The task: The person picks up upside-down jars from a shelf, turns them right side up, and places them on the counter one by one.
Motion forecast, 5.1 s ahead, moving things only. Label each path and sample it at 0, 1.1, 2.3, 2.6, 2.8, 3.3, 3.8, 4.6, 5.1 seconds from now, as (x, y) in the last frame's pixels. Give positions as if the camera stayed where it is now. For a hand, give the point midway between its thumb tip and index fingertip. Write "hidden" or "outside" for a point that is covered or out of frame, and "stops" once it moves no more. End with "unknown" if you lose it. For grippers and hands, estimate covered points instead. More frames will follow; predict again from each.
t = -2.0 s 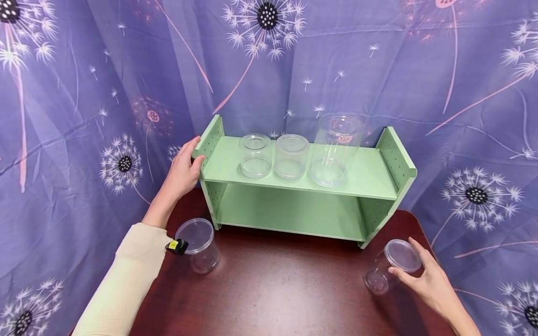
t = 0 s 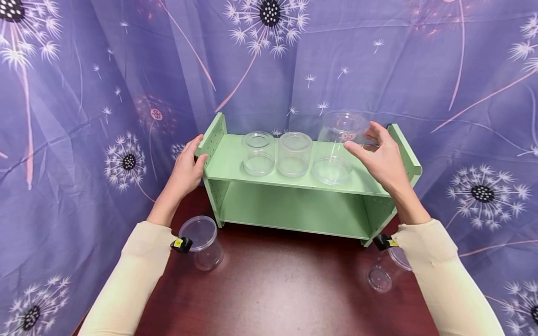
tall clear plastic jar: (339, 148) (340, 149) (403, 157) (423, 163) (429, 171) (411, 205) (381, 228) (345, 249) (335, 252)
left hand: (207, 144) (206, 144) (207, 142) (207, 142) (207, 142) (205, 145) (196, 151) (217, 200) (248, 229)
right hand: (362, 131) (351, 128) (423, 139) (447, 149) (456, 159) (443, 195) (413, 223) (376, 248) (364, 249)

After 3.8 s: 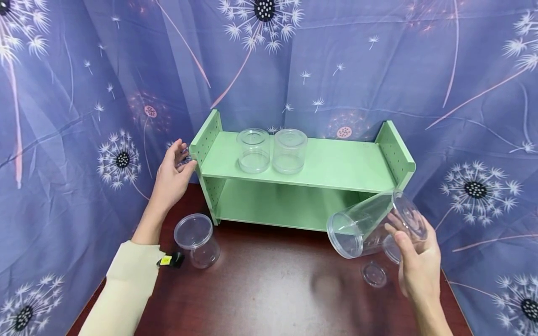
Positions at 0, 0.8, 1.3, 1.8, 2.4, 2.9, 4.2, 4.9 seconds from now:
tall clear plastic jar: (376, 225) (341, 246) (330, 249) (317, 251) (305, 250) (300, 250) (279, 245) (259, 239)
left hand: (190, 149) (212, 198) (244, 227) (264, 245) (273, 255) (275, 254) (256, 245) (234, 238)
right hand: (407, 219) (370, 244) (359, 245) (347, 246) (335, 243) (329, 244) (334, 241) (396, 203)

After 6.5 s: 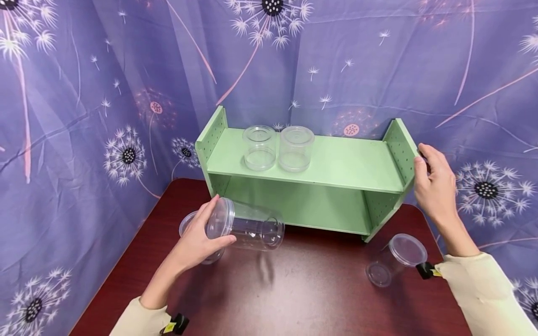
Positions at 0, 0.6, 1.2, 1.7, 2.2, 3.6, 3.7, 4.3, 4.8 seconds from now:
tall clear plastic jar: (245, 225) (253, 231) (248, 243) (244, 246) stops
left hand: (230, 215) (246, 220) (247, 227) (246, 232) (249, 235) (251, 211) (249, 203) (240, 154) (249, 139)

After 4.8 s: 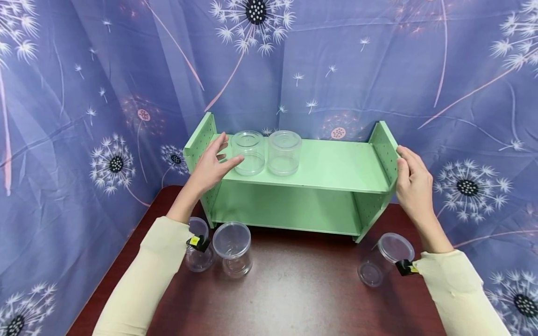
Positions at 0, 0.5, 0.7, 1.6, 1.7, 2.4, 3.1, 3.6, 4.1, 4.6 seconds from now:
short clear plastic jar: (248, 153) (248, 153) (248, 154) (247, 153) (247, 153) (237, 160) (226, 180) (227, 207) (246, 222) (276, 235)
left hand: (236, 143) (243, 140) (245, 140) (249, 141) (249, 141) (239, 149) (226, 169) (226, 197) (245, 212) (273, 222)

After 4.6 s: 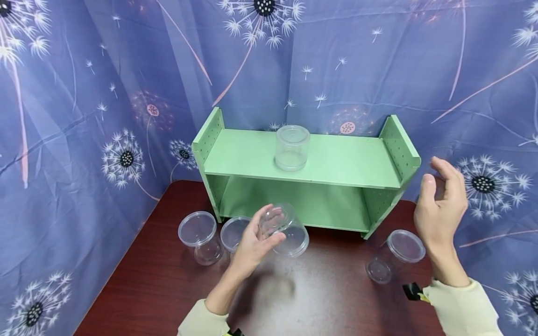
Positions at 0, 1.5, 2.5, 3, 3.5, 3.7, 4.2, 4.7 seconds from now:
short clear plastic jar: (284, 231) (311, 238) (322, 242) (336, 242) (347, 241) (349, 241) (353, 241) (353, 244)
left hand: (281, 218) (301, 226) (305, 231) (286, 218) (237, 182) (214, 164) (187, 138) (198, 132)
right hand: (432, 167) (323, 247) (331, 247) (349, 246) (363, 244) (366, 243) (371, 241) (367, 242)

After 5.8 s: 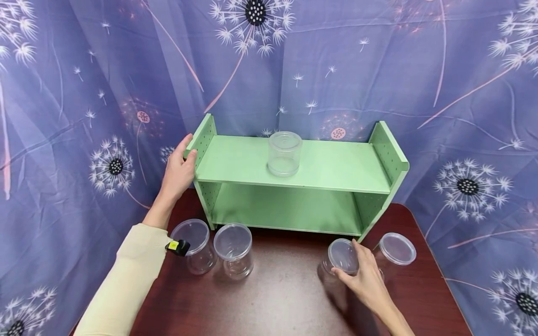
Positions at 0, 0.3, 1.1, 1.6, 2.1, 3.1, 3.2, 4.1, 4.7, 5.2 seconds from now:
right hand: (347, 255) (346, 258) (343, 262) (342, 259) (350, 225) (326, 153) (320, 150) (291, 144) (287, 144) (295, 145)

